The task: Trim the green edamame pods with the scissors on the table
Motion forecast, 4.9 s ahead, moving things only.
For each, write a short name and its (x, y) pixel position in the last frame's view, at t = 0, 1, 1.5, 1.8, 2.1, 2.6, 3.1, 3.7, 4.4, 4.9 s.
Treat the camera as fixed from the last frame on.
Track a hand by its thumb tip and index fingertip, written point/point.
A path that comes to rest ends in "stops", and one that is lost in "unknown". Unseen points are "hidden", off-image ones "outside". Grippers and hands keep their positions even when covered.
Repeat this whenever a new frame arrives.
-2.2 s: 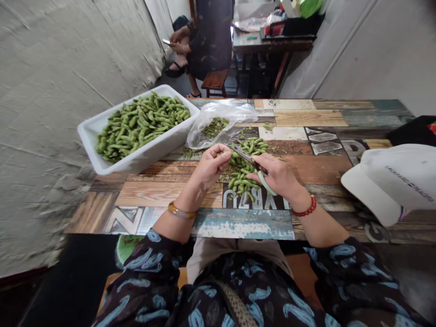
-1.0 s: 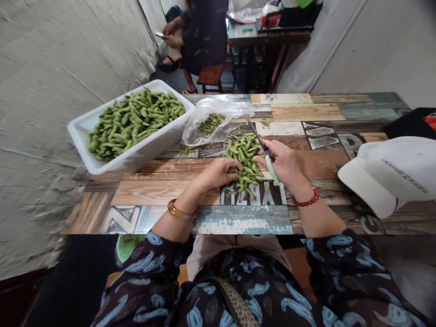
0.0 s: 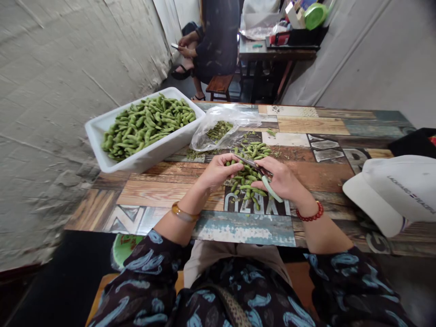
scissors with pale green handles: (258, 170) (256, 175) (261, 164) (256, 167) (257, 167) (268, 162) (270, 162) (263, 164) (258, 171) (259, 173)
handful of green edamame pods: (230, 163) (230, 165) (228, 159) (229, 161) (229, 161) (225, 163) (242, 170) (231, 162) stops
left hand: (247, 167)/(242, 165) (246, 169)/(244, 170) (239, 160)/(234, 157) (243, 163)/(236, 160) (244, 164)/(238, 162) (232, 153)/(228, 157) (247, 172)/(253, 168) (244, 162)/(243, 163) (245, 168)/(245, 169) (244, 167)/(239, 170)
right hand: (251, 185)/(251, 167) (251, 185)/(250, 172) (252, 179)/(256, 161) (249, 184)/(251, 164) (249, 184)/(251, 166) (256, 170)/(259, 156) (258, 167)/(260, 153) (254, 177)/(256, 160) (253, 184)/(251, 169) (254, 183)/(251, 171)

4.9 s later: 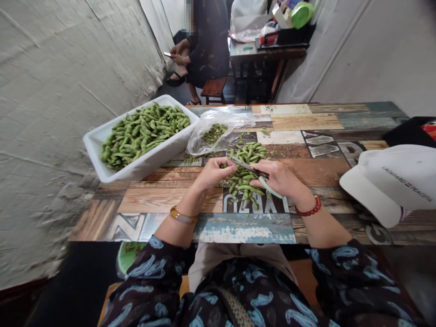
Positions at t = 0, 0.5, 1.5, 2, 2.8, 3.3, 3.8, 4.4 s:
scissors with pale green handles: (255, 173) (260, 166) (255, 168) (254, 170) (266, 162) (271, 157) (259, 162) (252, 167)
handful of green edamame pods: (225, 166) (226, 162) (228, 163) (230, 167) (234, 173) (240, 183) (222, 162) (225, 164)
left hand: (239, 168)/(235, 172) (234, 165)/(228, 162) (240, 161)/(236, 166) (243, 165)/(239, 170) (244, 168)/(237, 177) (247, 189)/(248, 188) (237, 162)/(233, 159) (240, 165)/(238, 165)
right hand: (251, 183)/(248, 171) (251, 175)/(252, 163) (247, 180)/(247, 165) (247, 184)/(247, 168) (255, 169)/(257, 158) (258, 162)/(261, 146) (254, 173)/(253, 157) (248, 180)/(247, 165)

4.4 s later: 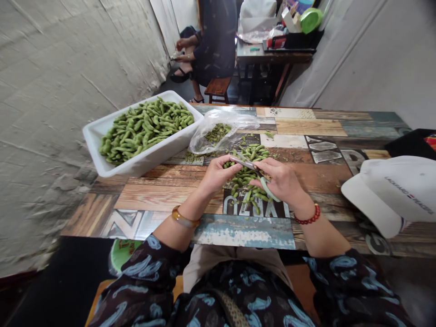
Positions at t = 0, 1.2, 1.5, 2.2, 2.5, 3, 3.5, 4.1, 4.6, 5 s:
scissors with pale green handles: (255, 169) (254, 173) (258, 171) (257, 167) (257, 167) (258, 169) (266, 163) (266, 163) (261, 169) (256, 171)
handful of green edamame pods: (228, 164) (228, 165) (224, 162) (225, 162) (225, 162) (225, 161) (223, 166) (245, 177) (229, 163) (232, 165)
left hand: (244, 166)/(241, 166) (243, 168)/(238, 168) (239, 163)/(233, 164) (240, 163)/(232, 160) (240, 163)/(232, 161) (241, 164)/(233, 163) (228, 152)/(225, 157) (251, 181)/(253, 180) (244, 165)/(237, 163) (247, 168)/(243, 166)
right hand: (251, 182)/(250, 167) (250, 186)/(250, 173) (252, 181)/(252, 169) (251, 181)/(251, 164) (251, 180)/(251, 164) (250, 181)/(251, 167) (257, 173)/(260, 158) (257, 173)/(259, 157) (254, 179)/(255, 163) (249, 186)/(250, 168)

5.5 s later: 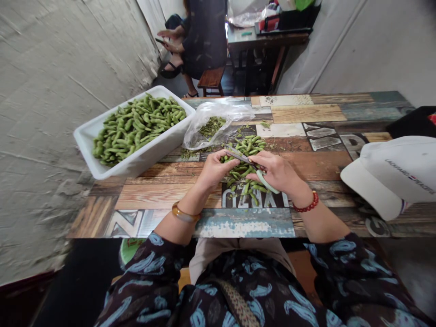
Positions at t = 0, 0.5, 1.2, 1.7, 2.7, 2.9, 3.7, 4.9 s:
scissors with pale green handles: (252, 164) (254, 165) (252, 161) (253, 163) (260, 154) (264, 151) (291, 134) (285, 138)
handful of green edamame pods: (226, 159) (224, 159) (220, 157) (221, 157) (162, 128) (138, 107) hidden hidden
handful of green edamame pods: hidden hidden hidden hidden hidden hidden (264, 143) (254, 147)
left hand: (242, 162)/(239, 160) (241, 162)/(235, 161) (236, 156)/(229, 156) (236, 156)/(229, 157) (175, 122)/(168, 120) (152, 114)/(146, 105) (271, 149)/(271, 139) (263, 151)/(259, 147)
right hand: (248, 176)/(247, 164) (249, 176)/(249, 165) (246, 176)/(246, 158) (246, 178)/(246, 160) (253, 166)/(254, 152) (255, 162)/(257, 149) (279, 140)/(279, 128) (273, 143)/(274, 133)

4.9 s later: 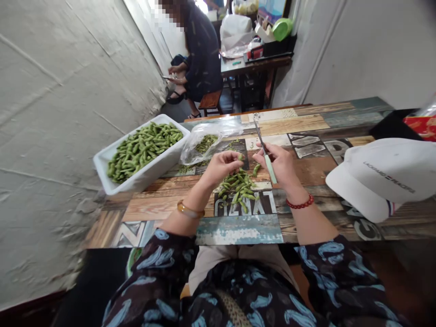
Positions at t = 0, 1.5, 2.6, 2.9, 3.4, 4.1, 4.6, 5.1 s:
scissors with pale green handles: (264, 150) (239, 172) (238, 172) (239, 172) (240, 169) (238, 171) (239, 172) (252, 162)
handful of green edamame pods: (238, 160) (220, 173) (221, 172) (222, 171) (217, 169) (218, 171) (218, 170) (223, 170)
left hand: (245, 163)/(244, 160) (230, 170)/(232, 172) (230, 170)/(232, 172) (230, 170)/(231, 174) (221, 165)/(219, 165) (226, 168)/(226, 167) (227, 170)/(227, 171) (230, 170)/(228, 172)
right hand: (254, 155)/(255, 146) (235, 184)/(233, 168) (237, 183)/(234, 171) (235, 182)/(233, 170) (235, 182)/(236, 168) (235, 184)/(232, 170) (235, 184)/(233, 171) (243, 170)/(245, 158)

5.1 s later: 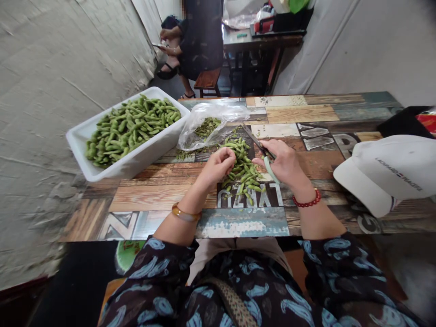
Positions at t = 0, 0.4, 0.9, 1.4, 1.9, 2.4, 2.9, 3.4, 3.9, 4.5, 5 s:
scissors with pale green handles: (262, 151) (259, 152) (259, 152) (262, 151) (253, 156) (249, 161) (249, 162) (252, 157) (248, 160) (248, 161) (261, 149)
handful of green edamame pods: (228, 159) (241, 166) (244, 169) (234, 165) (227, 155) (225, 158) (223, 157) (223, 153) (225, 158) (224, 158) (215, 157)
left hand: (236, 159)/(234, 161) (247, 169)/(248, 165) (250, 170)/(248, 171) (239, 170)/(238, 171) (237, 154)/(235, 154) (240, 159)/(240, 159) (237, 158)/(235, 160) (231, 151)/(224, 151) (237, 157)/(236, 155) (237, 159)/(236, 159) (221, 153)/(219, 151)
right hand: (252, 160)/(254, 147) (251, 161)/(251, 149) (250, 160)/(253, 149) (252, 158)/(254, 147) (245, 172)/(247, 153) (241, 179)/(242, 161) (243, 176)/(242, 162) (243, 173)/(245, 155) (242, 174)/(241, 159) (243, 174)/(241, 161) (249, 161)/(252, 147)

